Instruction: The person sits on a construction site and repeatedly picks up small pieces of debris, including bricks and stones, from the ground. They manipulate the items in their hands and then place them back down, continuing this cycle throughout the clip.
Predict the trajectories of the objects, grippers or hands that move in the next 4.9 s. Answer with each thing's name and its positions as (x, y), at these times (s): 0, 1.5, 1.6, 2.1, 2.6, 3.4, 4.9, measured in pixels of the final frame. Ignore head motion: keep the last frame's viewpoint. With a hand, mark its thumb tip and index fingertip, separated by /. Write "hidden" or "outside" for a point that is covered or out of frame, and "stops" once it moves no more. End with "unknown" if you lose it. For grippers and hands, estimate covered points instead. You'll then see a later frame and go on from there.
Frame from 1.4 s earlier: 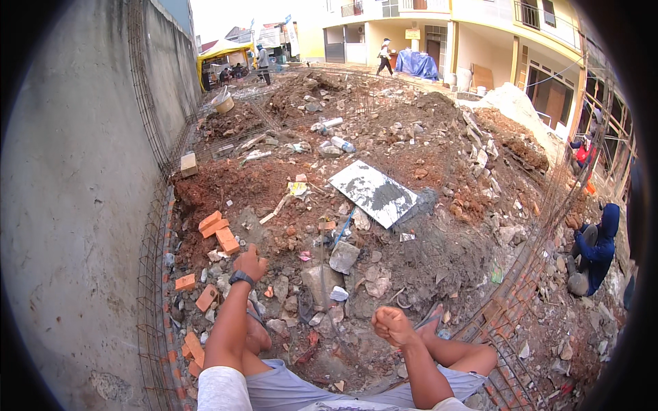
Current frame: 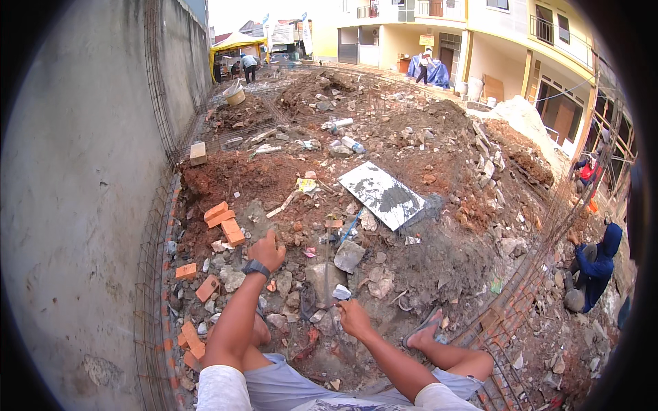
small stick wound with thin string: (338, 305) (366, 300) (373, 287) (372, 278) (360, 312) (385, 288) (393, 294)
left hand: (281, 247)/(273, 239) (269, 244)/(262, 238) (269, 245)/(262, 240) (269, 245)/(262, 241) (267, 240)/(261, 240) (263, 236)/(261, 242) (244, 236)/(241, 236)
right hand: (338, 314)/(337, 306) (363, 307)/(359, 310) (373, 290)/(367, 294) (374, 277)/(373, 278) (359, 311)/(361, 311) (382, 290)/(387, 292) (390, 297)/(385, 301)

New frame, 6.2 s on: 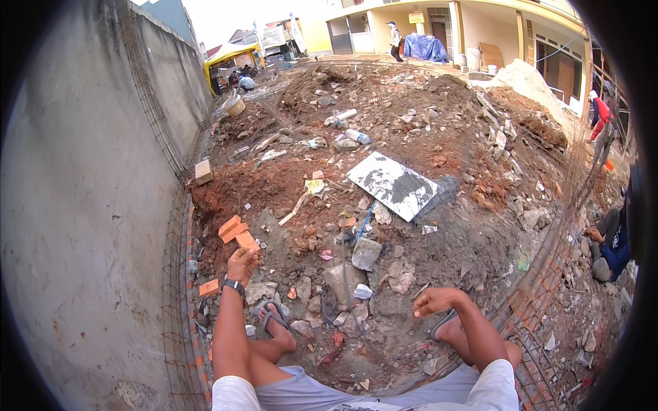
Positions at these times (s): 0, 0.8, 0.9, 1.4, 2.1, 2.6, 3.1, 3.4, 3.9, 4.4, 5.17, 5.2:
small stick wound with thin string: (421, 293) (442, 266) (422, 308) (425, 316) (422, 293) (418, 293) (407, 299) (409, 336) (445, 316) (476, 208) (387, 351) (385, 348)
left hand: (252, 250)/(251, 250) (252, 251)/(251, 252) (238, 248)/(236, 249) (233, 248)/(233, 248) (234, 244)/(237, 254) (217, 244)/(224, 255) (196, 255)/(204, 268) (187, 263)/(194, 277) (202, 170)/(209, 184) (375, 170)/(352, 159) (358, 339)/(343, 335) (358, 338)/(344, 334)
right hand: (416, 310)/(417, 311) (436, 274)/(438, 276) (423, 303)/(425, 306) (426, 321)/(428, 325) (422, 292)/(425, 294) (411, 315)/(412, 313) (399, 309)/(405, 310) (407, 335)/(409, 337) (451, 310)/(448, 312) (472, 209)/(473, 211) (383, 352)/(390, 347) (381, 351)/(388, 346)

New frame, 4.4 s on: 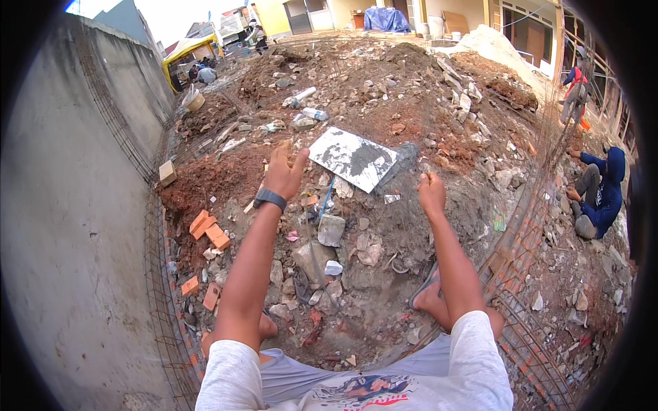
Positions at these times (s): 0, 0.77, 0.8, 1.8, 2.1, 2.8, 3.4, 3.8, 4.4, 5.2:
small stick wound with thin string: (427, 173) (362, 326) (360, 324) (308, 295) (309, 294) (314, 286) (302, 284) (309, 276) (270, 227) (276, 225)
left hand: (307, 150)/(287, 143) (332, 319)/(317, 316) (332, 318)/(317, 315) (337, 311)/(335, 310) (345, 326)/(345, 328) (331, 313)/(315, 307) (356, 341)/(352, 337) (361, 342)/(354, 335) (359, 339)/(350, 330) (334, 302)/(338, 299)
right hand: (422, 174)/(424, 176) (358, 328)/(365, 322) (356, 327)/(363, 322) (306, 296)/(310, 295) (308, 296)/(312, 299) (310, 288)/(315, 288) (298, 287)/(303, 288) (304, 278)/(310, 281) (266, 228)/(271, 232) (273, 227)/(275, 231)

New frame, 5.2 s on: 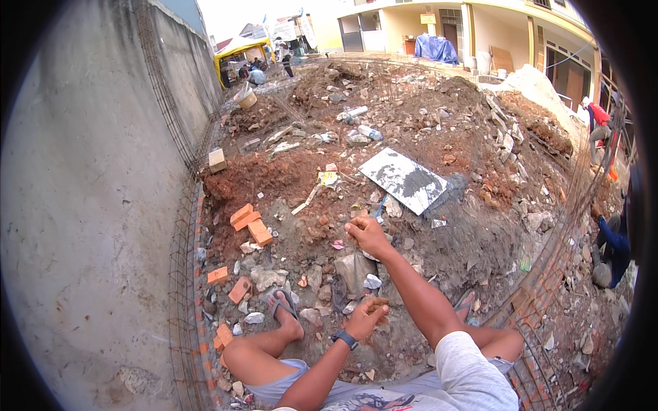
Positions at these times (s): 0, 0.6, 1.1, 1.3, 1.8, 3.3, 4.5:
small stick wound with thin string: (349, 226) (358, 248) (380, 324) (379, 324) (397, 315) (383, 307) (377, 320)
left hand: (385, 308)/(388, 307) (354, 268)/(356, 272) (362, 301)/(363, 305) (362, 298)/(363, 302) (367, 284)/(371, 284) (343, 291)/(345, 288) (338, 289)/(337, 287)
right hand: (346, 226)/(345, 232) (354, 251)/(361, 245) (379, 325)/(380, 322) (375, 327)/(378, 320) (396, 313)/(393, 315) (382, 309)/(381, 311) (374, 320)/(373, 325)

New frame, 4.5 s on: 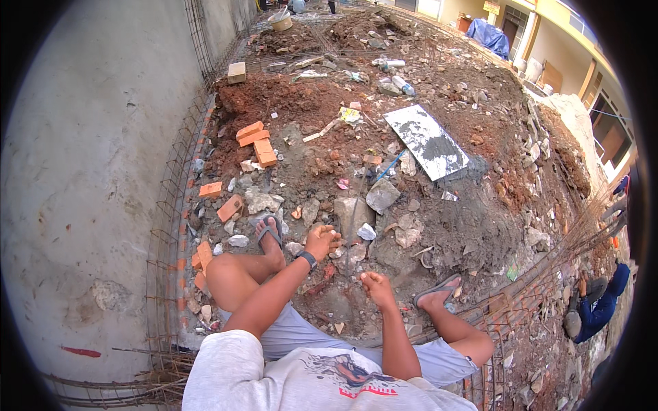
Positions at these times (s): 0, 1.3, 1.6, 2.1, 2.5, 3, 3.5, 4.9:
small stick wound with thin string: (364, 275) (363, 278) (359, 277) (358, 279) (357, 281) (356, 279) (353, 271) (375, 264)
left hand: (333, 231)/(333, 228) (292, 220)/(295, 224) (293, 205)/(295, 208) (299, 221)/(300, 221) (306, 195)/(301, 192) (302, 201)/(287, 195) (315, 208)/(317, 213) (352, 229)/(346, 216)
right hand: (361, 274)/(358, 279) (361, 277)/(360, 279) (359, 276)/(353, 279) (357, 277)/(351, 281) (356, 280)/(352, 286) (355, 281)/(355, 281) (354, 269)/(346, 279) (375, 267)/(373, 265)

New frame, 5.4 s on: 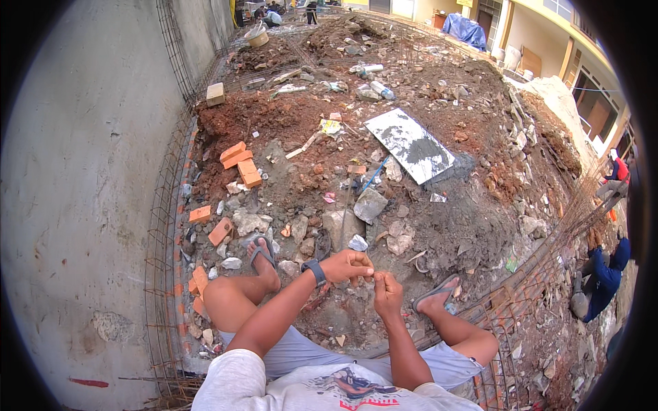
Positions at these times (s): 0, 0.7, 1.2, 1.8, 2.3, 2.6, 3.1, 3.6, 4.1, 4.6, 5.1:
small stick wound with thin string: (375, 274) (387, 282) (370, 294) (378, 281) (399, 273) (398, 285) (409, 283) (381, 285) (420, 255) (363, 272) (366, 288)
left hand: (370, 272)/(372, 272) (366, 284)/(364, 285) (370, 279)/(369, 279) (375, 311)/(374, 311) (377, 312)/(376, 309) (383, 299)/(383, 297) (374, 303)/(376, 302) (377, 273)/(374, 273) (374, 275)/(371, 278) (360, 281)/(357, 283) (364, 290)/(364, 291)
right hand: (377, 275)/(374, 276) (389, 280)/(383, 287) (368, 296)/(370, 297) (378, 282)/(381, 281) (399, 272)/(395, 277) (398, 288)/(395, 286) (405, 284)/(402, 285) (382, 288)/(378, 286) (422, 258)/(418, 250) (367, 276)/(363, 271) (374, 295)/(371, 288)

